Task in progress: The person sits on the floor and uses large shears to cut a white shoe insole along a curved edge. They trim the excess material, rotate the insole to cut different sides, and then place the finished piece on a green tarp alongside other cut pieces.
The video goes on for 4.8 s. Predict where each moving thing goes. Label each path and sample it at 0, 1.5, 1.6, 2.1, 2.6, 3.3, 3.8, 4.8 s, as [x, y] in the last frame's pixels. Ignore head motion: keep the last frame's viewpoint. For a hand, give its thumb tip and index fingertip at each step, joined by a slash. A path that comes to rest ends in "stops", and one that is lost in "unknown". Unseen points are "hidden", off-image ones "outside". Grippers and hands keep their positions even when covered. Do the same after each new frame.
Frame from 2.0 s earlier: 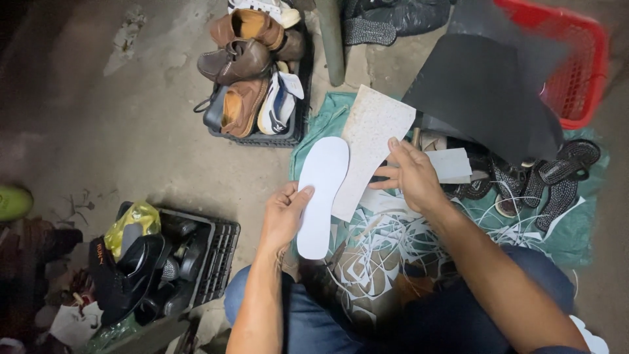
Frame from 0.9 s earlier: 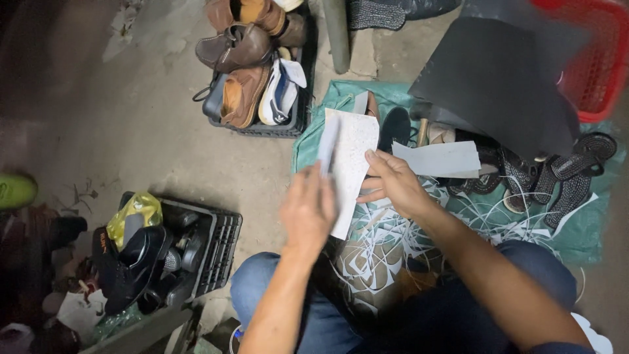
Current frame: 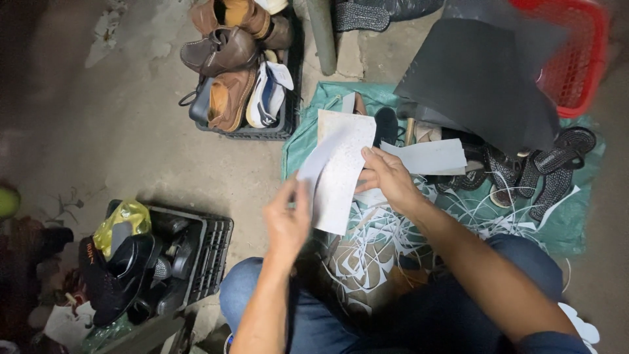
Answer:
white insole template: [316, 162] [336, 183] [334, 184] [334, 187] [361, 140] [365, 134] [367, 133] [362, 139]
off-white sheet of insole material: [343, 172] [332, 179] [331, 180] [330, 182] [358, 131] [364, 126] [367, 126] [360, 132]
left hand: [309, 187]/[308, 174] [321, 179]/[308, 184] [321, 180]/[307, 184] [319, 179]/[307, 185] [338, 193]/[311, 163] [338, 194]/[318, 165] [342, 197]/[320, 167] [326, 183]/[330, 185]
right hand: [363, 149]/[354, 147] [357, 159]/[344, 150] [357, 160]/[345, 150] [354, 165]/[343, 154] [385, 134]/[376, 128] [395, 131]/[388, 118] [396, 130]/[385, 124] [399, 130]/[385, 126]

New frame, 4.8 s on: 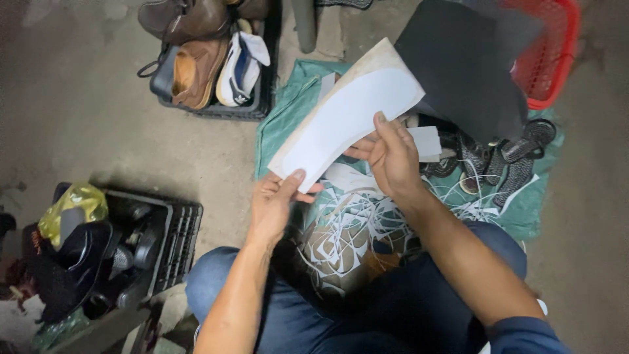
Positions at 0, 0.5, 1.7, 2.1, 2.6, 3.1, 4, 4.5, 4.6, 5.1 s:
white insole template: [344, 123] [327, 134] [309, 180] [296, 180] [308, 218] [301, 220] [376, 100] [397, 91] [402, 89] [424, 98]
off-white sheet of insole material: [342, 115] [328, 127] [309, 170] [298, 174] [312, 213] [305, 215] [382, 103] [403, 95] [408, 93] [431, 101]
large shears with wrapped handles: hidden [292, 253] [292, 253] [292, 253] hidden hidden [303, 247] stops
left hand: [305, 169]/[309, 171] [270, 166]/[274, 162] [248, 194]/[255, 182] [234, 177]/[241, 171] [264, 188]/[271, 187] [256, 184]/[250, 159] [293, 250]/[295, 251] [289, 254]/[284, 247] stops
right hand: [382, 115]/[367, 110] [384, 116]/[378, 109] [370, 142]/[347, 132] [352, 189]/[344, 158] [336, 215]/[313, 187] [322, 232]/[297, 208] [368, 131]/[400, 82] [382, 136]/[420, 88] [385, 135]/[417, 90] [402, 139]/[439, 97]

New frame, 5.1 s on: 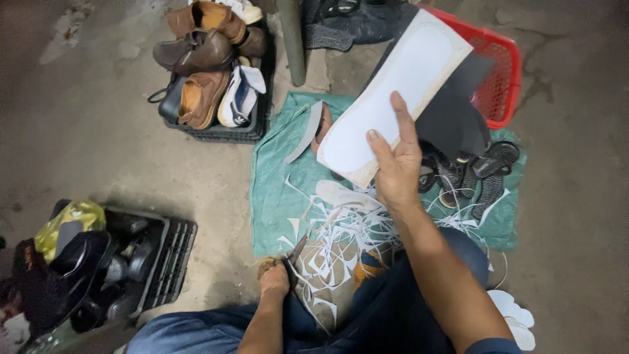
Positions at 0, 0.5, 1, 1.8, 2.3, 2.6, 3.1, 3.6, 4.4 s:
white insole template: [385, 100] [398, 100] [412, 117] [402, 165] [403, 174] [404, 176] [413, 170] [405, 165] [390, 167]
off-white sheet of insole material: [391, 102] [403, 101] [417, 118] [404, 164] [406, 174] [407, 175] [416, 170] [409, 165] [395, 167]
large shears with wrapped handles: [291, 262] [305, 264] [319, 271] [330, 237] [332, 242] [334, 246] [333, 248] [329, 255] [326, 262]
left hand: [280, 275]/[279, 267] [305, 286]/[296, 289] [333, 285]/[327, 278] [334, 286]/[326, 249] [339, 286]/[327, 248] [337, 284]/[327, 248] [332, 288]/[322, 255] [327, 299]/[313, 262] [322, 299]/[309, 266]
right hand: [371, 134]/[397, 100] [383, 128]/[412, 97] [387, 151]/[418, 122] [371, 197]/[408, 170] [372, 204]/[410, 178] [374, 207]/[411, 180] [381, 206]/[415, 176] [381, 202]/[408, 172] [374, 207]/[392, 174]

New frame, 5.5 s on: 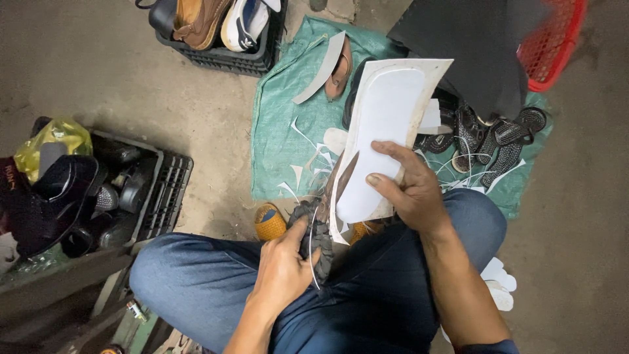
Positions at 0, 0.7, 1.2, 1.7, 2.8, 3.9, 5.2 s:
white insole template: [378, 143] [372, 144] [392, 134] [374, 135] [391, 148] [373, 162] [379, 157]
off-white sheet of insole material: [387, 141] [379, 142] [399, 134] [382, 135] [398, 148] [379, 163] [385, 157]
large shears with wrapped handles: [322, 212] [319, 214] [320, 214] [287, 203] [301, 217] [309, 208] [319, 211]
left hand: [317, 251]/[308, 214] [313, 250]/[311, 220] [316, 251]/[313, 223] [325, 220]/[312, 210] [289, 254]/[285, 220] [302, 242]/[293, 219] [313, 248]/[303, 213]
right hand: [373, 177]/[377, 146] [365, 183]/[368, 151] [377, 172]/[385, 144] [368, 166]/[379, 133] [390, 160]/[408, 129] [368, 177]/[377, 142] [366, 181]/[392, 140]

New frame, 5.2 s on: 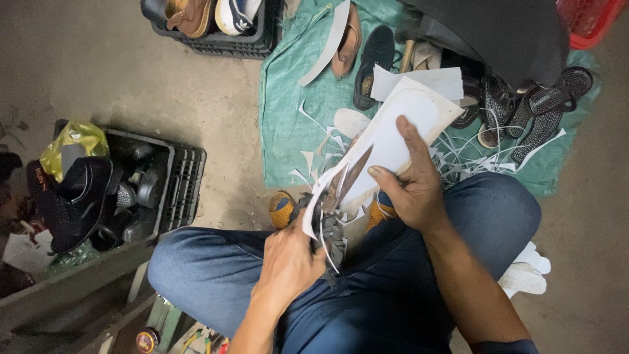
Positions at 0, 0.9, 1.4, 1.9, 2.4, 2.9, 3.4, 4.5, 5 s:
white insole template: [388, 146] [382, 152] [382, 152] [375, 155] [367, 157] [357, 164] [349, 179] [355, 210] [350, 210]
off-white sheet of insole material: [395, 146] [390, 152] [393, 149] [387, 150] [380, 153] [369, 159] [360, 174] [366, 202] [361, 203]
large shears with wrapped handles: [327, 205] [330, 201] [332, 202] [335, 197] [333, 193] [328, 192] [321, 193] [316, 202] [315, 200]
left hand: [322, 243]/[310, 207] [320, 241]/[316, 203] [317, 238]/[321, 202] [325, 230]/[325, 202] [320, 229]/[323, 197] [319, 226]/[317, 198] [312, 226]/[312, 210] [314, 239]/[302, 215] [315, 239]/[304, 205]
right hand: [375, 172]/[402, 126] [367, 180]/[385, 144] [367, 180]/[380, 161] [362, 183]/[369, 166] [357, 187]/[361, 168] [355, 192]/[351, 175] [356, 197]/[348, 181] [367, 221]/[354, 208] [362, 223]/[350, 208]

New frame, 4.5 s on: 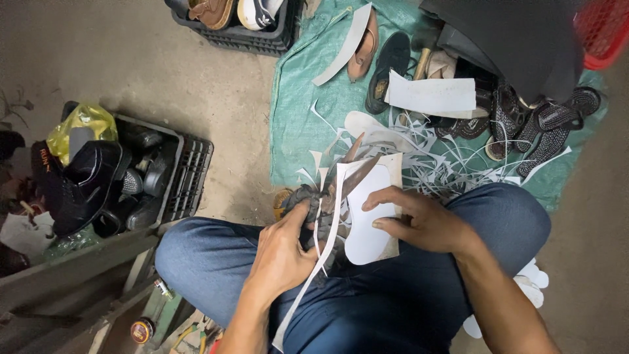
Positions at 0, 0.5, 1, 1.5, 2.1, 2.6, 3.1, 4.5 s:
white insole template: [368, 211] [362, 211] [362, 212] [375, 213] [385, 218] [387, 221] [378, 222] hidden
off-white sheet of insole material: [378, 205] [374, 205] [372, 206] [385, 200] [392, 203] [394, 209] [386, 213] hidden
large shears with wrapped handles: [329, 201] [328, 199] [325, 200] [317, 208] [314, 217] [316, 220] [322, 220] hidden
left hand: [325, 237]/[314, 213] [326, 237]/[316, 203] [320, 235]/[312, 200] [296, 246]/[299, 211] [285, 252]/[292, 218] [285, 254]/[295, 220] [301, 253]/[307, 223] unknown
right hand: [378, 223]/[367, 209] [374, 224]/[363, 209] [372, 226]/[361, 211] [389, 226]/[368, 215] [402, 230]/[376, 224] [402, 235]/[375, 229] [409, 234]/[375, 236] unknown

